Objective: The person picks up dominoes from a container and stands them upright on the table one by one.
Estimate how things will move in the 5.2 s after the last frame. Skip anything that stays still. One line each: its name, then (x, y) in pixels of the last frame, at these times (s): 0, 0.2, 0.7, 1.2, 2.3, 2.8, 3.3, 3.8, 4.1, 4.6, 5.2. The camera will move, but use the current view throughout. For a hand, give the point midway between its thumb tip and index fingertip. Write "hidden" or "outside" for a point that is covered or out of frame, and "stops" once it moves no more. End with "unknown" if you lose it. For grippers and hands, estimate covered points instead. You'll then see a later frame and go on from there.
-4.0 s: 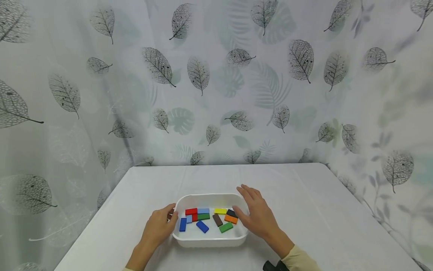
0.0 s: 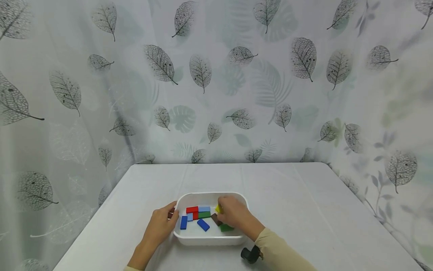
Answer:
yellow domino: (218, 209) (220, 205) (227, 196) (234, 193) (242, 189) (248, 189) (252, 191) (256, 191) (257, 192) (257, 194) (257, 197)
right hand: (220, 214) (222, 211) (227, 199) (235, 195) (243, 192) (249, 191) (253, 192) (257, 193) (258, 194) (258, 197) (259, 200)

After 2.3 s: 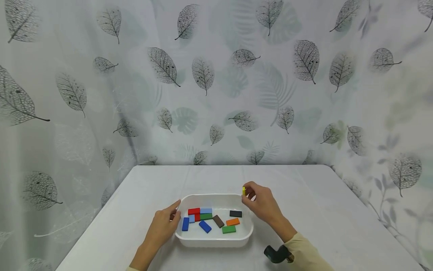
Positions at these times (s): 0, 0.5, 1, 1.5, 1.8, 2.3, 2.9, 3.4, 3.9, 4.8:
yellow domino: (244, 191) (249, 191) (254, 193) (258, 193) (259, 194) (259, 196) (259, 200) (259, 201) (260, 202) hidden
right hand: (245, 194) (251, 193) (255, 194) (259, 195) (260, 196) (260, 199) (260, 202) (261, 204) (261, 203) (249, 196)

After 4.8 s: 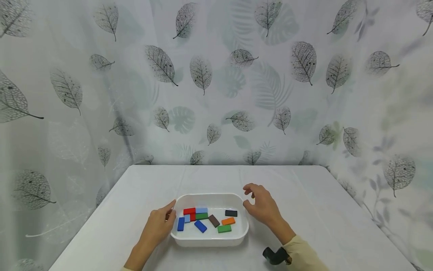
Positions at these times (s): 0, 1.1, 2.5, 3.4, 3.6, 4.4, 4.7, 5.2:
brown domino: (214, 221) (214, 221) (212, 219) (213, 218) (212, 216) (215, 205) (219, 203) (227, 200)
right hand: (246, 195) (219, 207) (212, 219) (211, 220) (211, 219) (213, 209) (216, 206) (224, 204)

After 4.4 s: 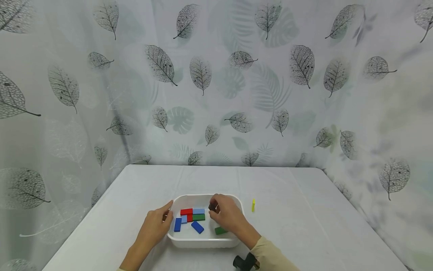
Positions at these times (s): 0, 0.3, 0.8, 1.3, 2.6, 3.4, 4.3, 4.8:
brown domino: (213, 206) (217, 203) (225, 201) (233, 197) (261, 195) (261, 203) stops
right hand: (211, 210) (214, 207) (222, 205) (230, 201) (260, 195) (262, 201) (263, 206) (262, 202)

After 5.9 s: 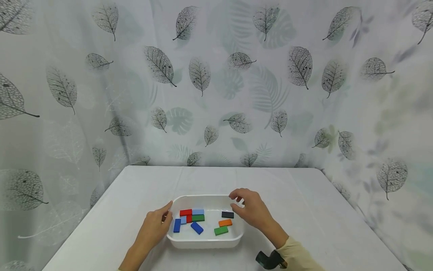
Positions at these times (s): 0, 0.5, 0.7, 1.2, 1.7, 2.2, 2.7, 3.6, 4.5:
green domino: (221, 230) (221, 230) (221, 230) (221, 230) (216, 229) (218, 224) (218, 223) (215, 216) (233, 201)
right hand: (232, 202) (220, 216) (218, 221) (216, 230) (216, 232) (216, 230) (215, 228) (215, 219) (231, 202)

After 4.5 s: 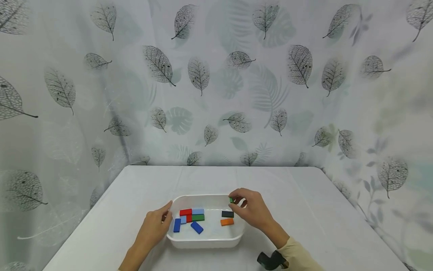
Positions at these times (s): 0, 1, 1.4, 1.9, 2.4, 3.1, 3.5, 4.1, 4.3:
green domino: (233, 200) (253, 193) (259, 191) (266, 193) (267, 196) (268, 200) (268, 203) stops
right hand: (231, 202) (253, 194) (258, 193) (265, 193) (267, 195) (269, 199) (269, 202) stops

